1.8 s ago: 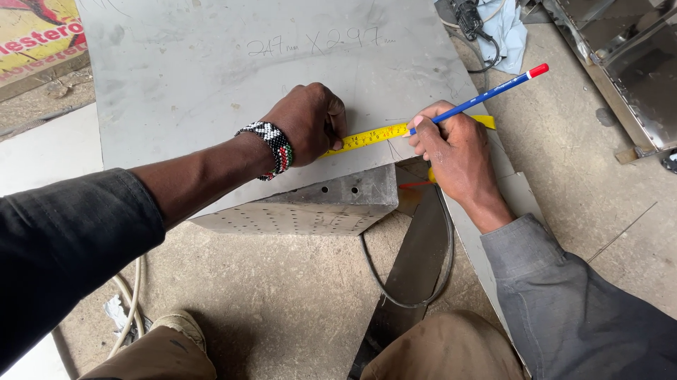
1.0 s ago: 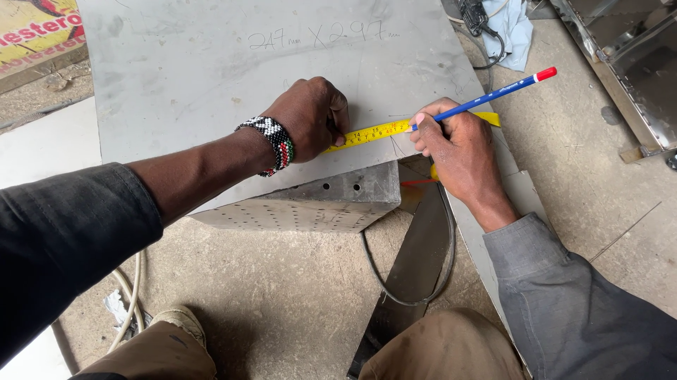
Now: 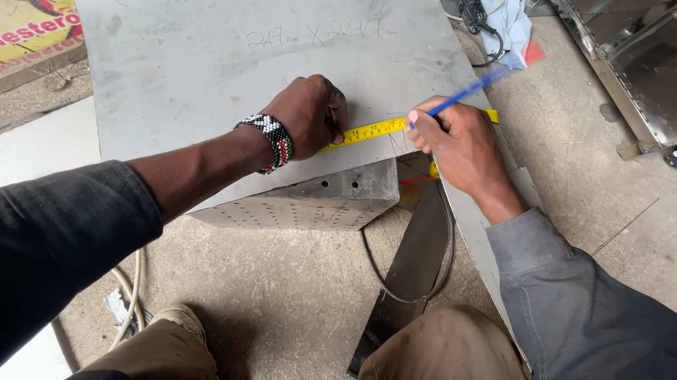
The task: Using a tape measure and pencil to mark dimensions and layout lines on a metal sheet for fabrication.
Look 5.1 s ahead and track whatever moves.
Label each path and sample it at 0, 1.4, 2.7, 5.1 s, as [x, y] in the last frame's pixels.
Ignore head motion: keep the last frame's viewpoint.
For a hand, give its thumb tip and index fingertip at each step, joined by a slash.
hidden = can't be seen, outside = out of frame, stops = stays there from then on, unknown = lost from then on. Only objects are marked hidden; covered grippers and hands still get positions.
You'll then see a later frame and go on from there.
blue pencil with red end: [471, 90] [493, 90] [484, 77] [673, 117]
yellow tape measure: [379, 129] [383, 128] [388, 128] [495, 4]
right hand: [418, 113]/[411, 128] [434, 109]/[422, 123] [435, 108]/[429, 132] [635, 92]/[622, 98]

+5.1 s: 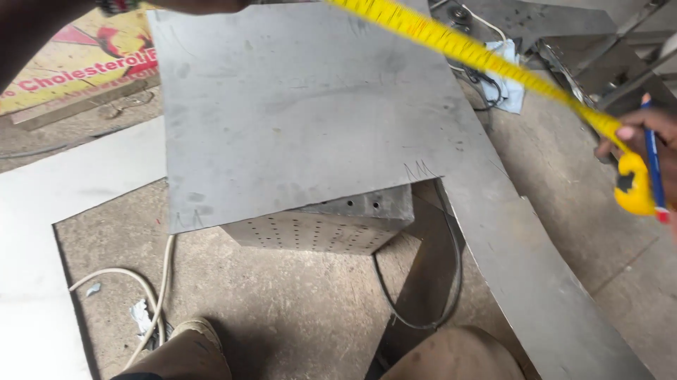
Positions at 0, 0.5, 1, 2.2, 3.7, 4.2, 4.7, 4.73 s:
blue pencil with red end: [655, 158] hidden hidden [454, 217] [373, 11] outside [410, 4] [407, 8]
yellow tape measure: [497, 63] [389, 169] [382, 106] [405, 96] [372, 4] [375, 19] [379, 14] [379, 14]

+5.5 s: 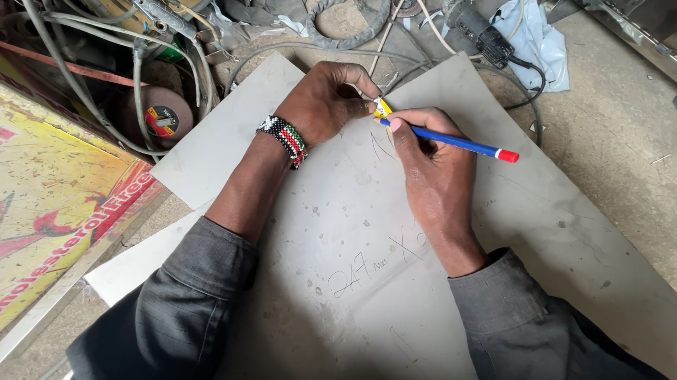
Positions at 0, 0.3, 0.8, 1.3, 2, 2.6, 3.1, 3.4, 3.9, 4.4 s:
blue pencil with red end: [446, 138] [439, 140] [439, 135] [455, 129] [456, 138] [462, 215] [429, 241] [430, 250] [446, 243] [490, 217]
yellow tape measure: [383, 110] [382, 109] [381, 110] [386, 120] [395, 128] [408, 151] [380, 166] [386, 170] [396, 158] [425, 143]
left hand: [377, 106]/[375, 104] [376, 106]/[375, 104] [372, 103]/[372, 104] [372, 104]/[374, 104] [371, 104]/[374, 104] [369, 106]/[372, 102] [350, 115]/[354, 117] [351, 115]/[355, 114] [365, 108]/[366, 109] [382, 95]/[389, 97]
right hand: [398, 122]/[389, 124] [408, 123]/[388, 120] [403, 116]/[387, 122] [418, 110]/[399, 112] [415, 118]/[415, 108] [431, 195]/[437, 176] [402, 223]/[406, 207] [421, 221]/[421, 212] [427, 213]/[428, 210] [458, 193]/[460, 191]

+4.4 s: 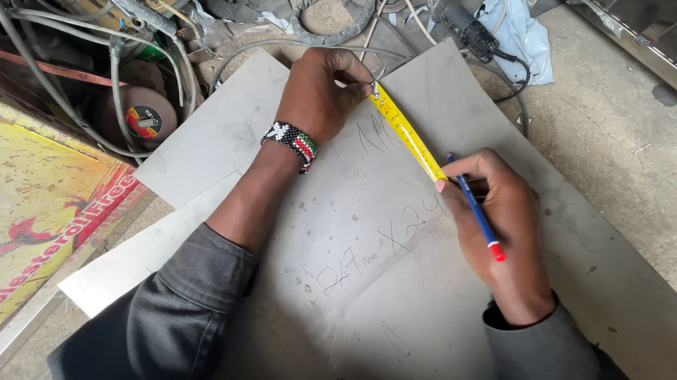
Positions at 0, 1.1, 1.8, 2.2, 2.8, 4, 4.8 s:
blue pencil with red end: [475, 207] [389, 134] [449, 121] [440, 121] [440, 117] [434, 105] [446, 107]
yellow tape measure: [409, 135] [381, 100] [380, 102] [377, 100] stops
right hand: [444, 184]/[445, 182] [384, 114]/[391, 99] [418, 104]/[408, 108] [411, 104]/[395, 107] [409, 94]/[391, 107] [400, 90]/[372, 121] [406, 90]/[383, 116]

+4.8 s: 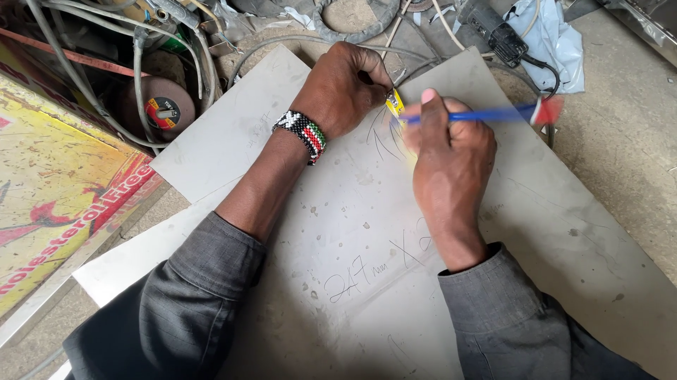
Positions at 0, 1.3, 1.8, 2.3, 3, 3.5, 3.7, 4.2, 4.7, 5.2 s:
blue pencil with red end: [474, 116] [479, 113] [437, 127] [436, 125] [490, 119] [479, 123] [476, 125] [484, 118] [484, 123] [482, 124]
yellow tape measure: [396, 104] [400, 109] [399, 107] [402, 108] [409, 126] [405, 116] stops
left hand: [383, 93]/[392, 96] [384, 94]/[394, 97] [382, 94]/[394, 96] [387, 95]/[388, 97] [380, 98]/[405, 103] stops
right hand: [432, 96]/[405, 122] [445, 97]/[410, 132] [401, 116]/[418, 101] [405, 121]/[411, 110] [453, 88]/[418, 113] [433, 101]/[423, 124] [432, 101]/[419, 124] [437, 97]/[416, 126] [439, 98]/[421, 121] [434, 101]/[420, 123]

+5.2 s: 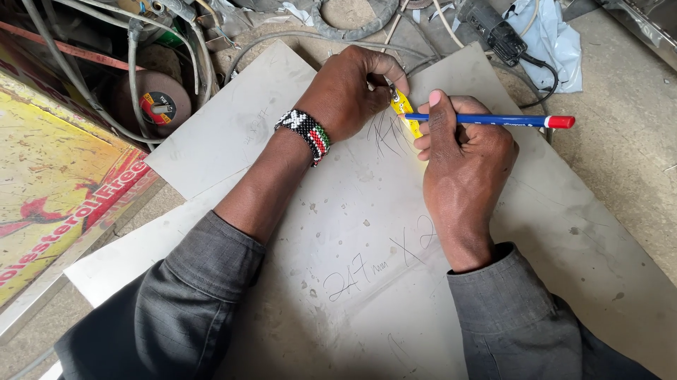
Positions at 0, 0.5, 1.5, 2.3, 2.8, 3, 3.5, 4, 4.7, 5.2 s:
blue pencil with red end: [486, 119] [515, 113] [460, 153] [454, 152] [552, 276] [601, 322] [555, 274] [538, 267] [471, 167] [439, 164]
yellow tape measure: [406, 113] [415, 127] [415, 122] [413, 122] [449, 161] [466, 172] [438, 141] [437, 153] [412, 121] [405, 116]
left hand: [379, 94]/[405, 99] [383, 94]/[405, 99] [385, 94]/[407, 98] [393, 102]/[411, 109] [361, 83]/[398, 82] [361, 65]/[390, 62] [396, 63]/[393, 38] [391, 92]/[405, 80] [399, 106]/[396, 97] [395, 103]/[397, 94]
right hand: [437, 95]/[422, 119] [456, 87]/[441, 97] [426, 146]/[441, 141] [434, 150]/[436, 143] [501, 251]/[503, 238] [545, 284]/[546, 269] [502, 238]/[502, 236] [496, 236]/[497, 244] [438, 156]/[444, 168] [436, 147]/[437, 153]

